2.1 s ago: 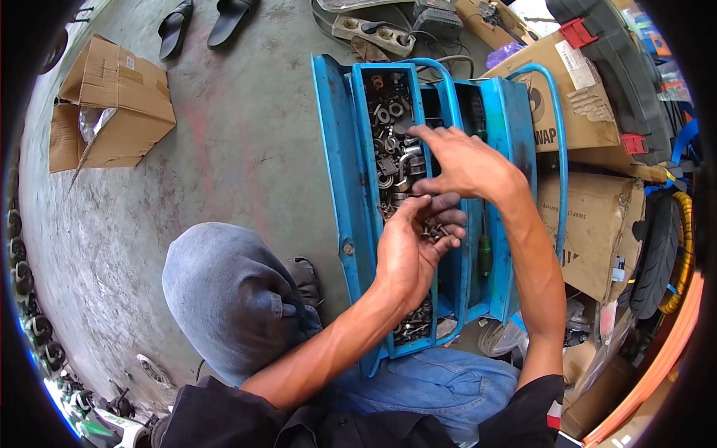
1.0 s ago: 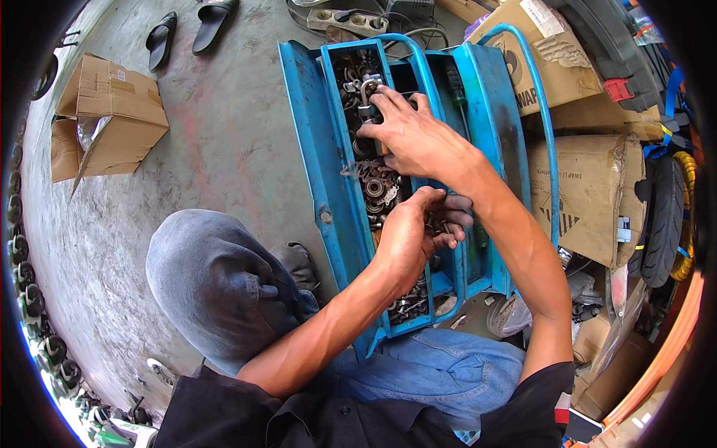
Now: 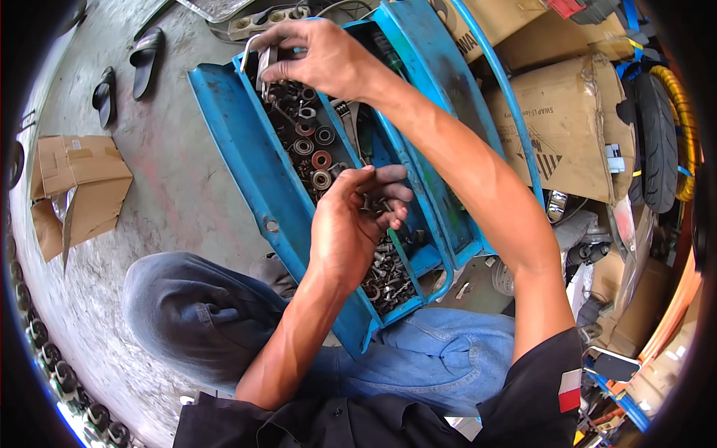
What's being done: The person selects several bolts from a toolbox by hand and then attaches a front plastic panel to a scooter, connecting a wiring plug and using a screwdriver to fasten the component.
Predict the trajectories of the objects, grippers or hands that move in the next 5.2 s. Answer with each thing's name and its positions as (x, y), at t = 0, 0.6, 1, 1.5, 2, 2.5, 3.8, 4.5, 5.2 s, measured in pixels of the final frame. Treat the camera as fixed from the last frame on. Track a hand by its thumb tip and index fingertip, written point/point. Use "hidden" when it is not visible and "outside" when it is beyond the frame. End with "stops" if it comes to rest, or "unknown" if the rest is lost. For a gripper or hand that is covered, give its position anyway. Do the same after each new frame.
handful of small bolts: (375, 205) (415, 235) (428, 248) hidden hidden hidden hidden hidden hidden
silver padlock: (264, 62) (285, 83) (285, 83) (285, 83) (285, 83) (285, 83) hidden hidden hidden
chrome lettered emblem: (280, 145) (267, 121) (259, 108) (298, 153) (302, 158) stops
orange plastic packet: hidden (345, 243) (345, 243) (345, 243) (345, 243) (344, 236) (287, 109) stops
left hand: (365, 167)/(400, 176) (419, 199)/(446, 227) (435, 211)/(462, 241) (470, 240)/(485, 276) (473, 239)/(486, 271) (476, 258)/(483, 292) (461, 257)/(466, 285) (455, 256)/(467, 284) (461, 270)/(468, 298)
right hand: (262, 79)/(253, 54) (335, 156)/(336, 147) (321, 148)/(287, 133) (340, 178)/(317, 165) (357, 220)/(346, 204) (349, 212)/(348, 196) (362, 189)/(357, 176) (349, 225)/(343, 209) (365, 223)/(357, 220)

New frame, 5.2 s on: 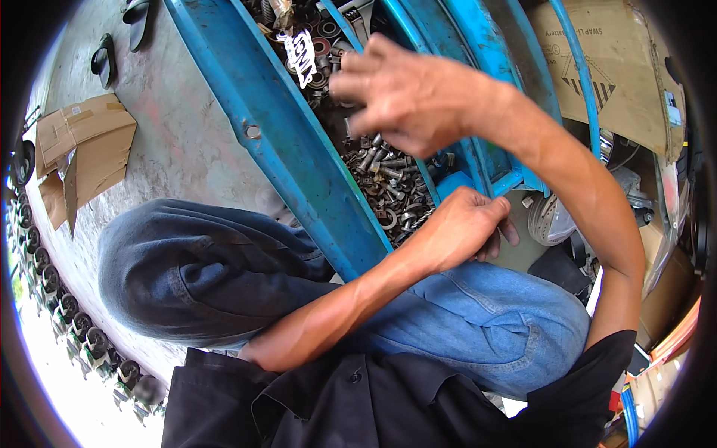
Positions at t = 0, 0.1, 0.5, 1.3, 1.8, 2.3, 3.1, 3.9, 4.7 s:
dark cylindrical part: hidden hidden hidden hidden (359, 92) hidden hidden (373, 125) (373, 125)
right hand: (383, 132)/(373, 128) (386, 160)/(377, 159) (382, 165)/(385, 163) (378, 131)/(377, 127) (385, 114)/(372, 117) (384, 128)/(374, 127) (358, 122)/(337, 103) (432, 185)/(389, 129) (406, 123)/(403, 115)

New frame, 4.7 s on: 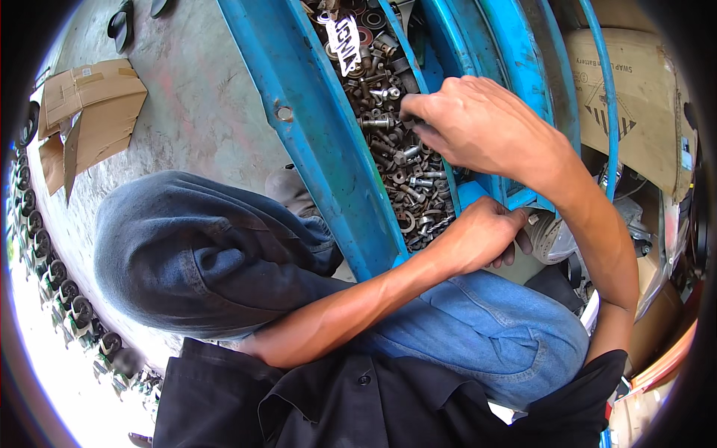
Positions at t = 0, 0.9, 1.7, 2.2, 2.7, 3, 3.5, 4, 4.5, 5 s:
left hand: (522, 212)/(520, 249) (522, 209)/(519, 243) (522, 212)/(518, 250) (518, 208)/(516, 246) (519, 212)/(517, 247) (521, 217)/(519, 253) (517, 217)/(513, 252) (510, 217)/(512, 254) stops
right hand: (440, 128)/(437, 119) (431, 140)/(411, 79) (435, 132)/(417, 102) (447, 107)/(415, 59) (441, 108)/(414, 89) (448, 151)/(406, 133) (442, 118)/(401, 87) (402, 186)/(405, 184) (397, 160)/(403, 160) (423, 160)/(417, 154)

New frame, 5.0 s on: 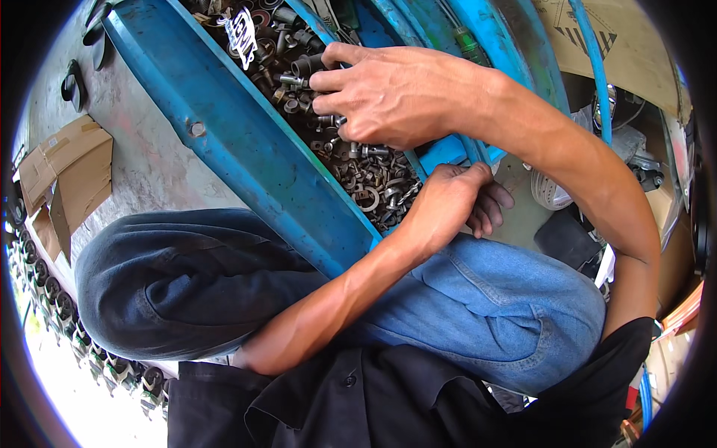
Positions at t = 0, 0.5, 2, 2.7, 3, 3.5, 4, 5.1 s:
handful of small bolts: hidden hidden hidden hidden (450, 171) (413, 138) (413, 136) (400, 108)
round-headed silver bolt: hidden hidden hidden hidden (320, 116) (337, 92) (342, 96) (399, 81)
left hand: (485, 165)/(500, 203) (479, 169)/(496, 209) (476, 164)/(499, 201) (477, 165)/(499, 201) (434, 127)/(480, 136) (345, 101)/(425, 72) (342, 104)/(421, 74) (298, 85)/(402, 37)
right hand: (372, 127)/(363, 122) (363, 130)/(366, 128) (372, 139)/(360, 140) (358, 123)/(355, 119) (337, 119)/(313, 98) (346, 83)/(320, 72) (358, 96)/(324, 82) (425, 71)/(398, 59)

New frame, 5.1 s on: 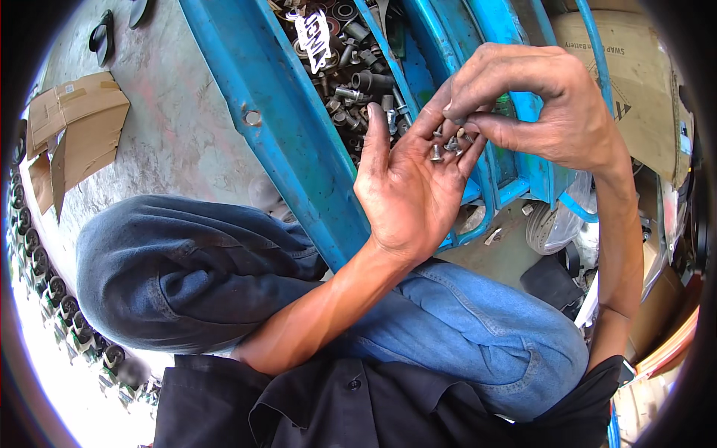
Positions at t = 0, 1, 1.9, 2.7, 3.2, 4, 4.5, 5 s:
handful of small bolts: (448, 148) hidden (472, 200) (483, 241) (483, 239) (445, 218) (474, 234) (477, 237)
round-headed silver bolt: (460, 128) (422, 177) hidden hidden hidden hidden hidden hidden
left hand: (363, 104)/(460, 85) (375, 114)/(451, 92) (452, 158)/(496, 155) (481, 207)/(513, 212) (480, 207)/(512, 210) (432, 187)/(480, 177) (465, 204)/(504, 203) (471, 204)/(509, 210)
right hand: (481, 123)/(468, 110) (452, 176)/(419, 160) (442, 133)/(436, 117) (402, 160)/(401, 157) (392, 172)/(391, 169) (481, 209)/(473, 202) (418, 173)/(403, 163) (416, 159)/(404, 152)

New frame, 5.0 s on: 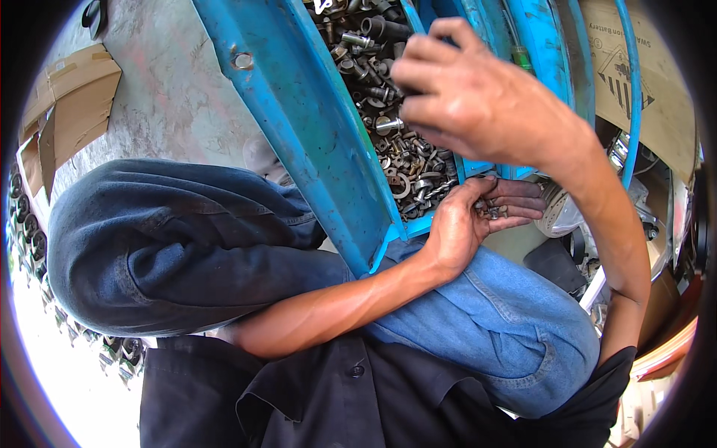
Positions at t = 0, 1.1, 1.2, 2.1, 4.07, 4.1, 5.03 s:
handful of small bolts: (491, 211) (451, 173) (461, 174) (484, 208) (452, 160) (455, 161) hidden
left hand: (487, 173)/(525, 184) (435, 142)/(475, 131) (441, 139)/(482, 131) (479, 174)/(516, 187) (422, 127)/(465, 110) (420, 125)/(464, 111) (495, 206)/(481, 240)
right hand: (431, 117)/(417, 108) (500, 184)/(493, 163) (507, 178)/(496, 158) (400, 145)/(407, 144) (489, 156)/(470, 126) (490, 151)/(469, 120) (446, 166)/(436, 151)

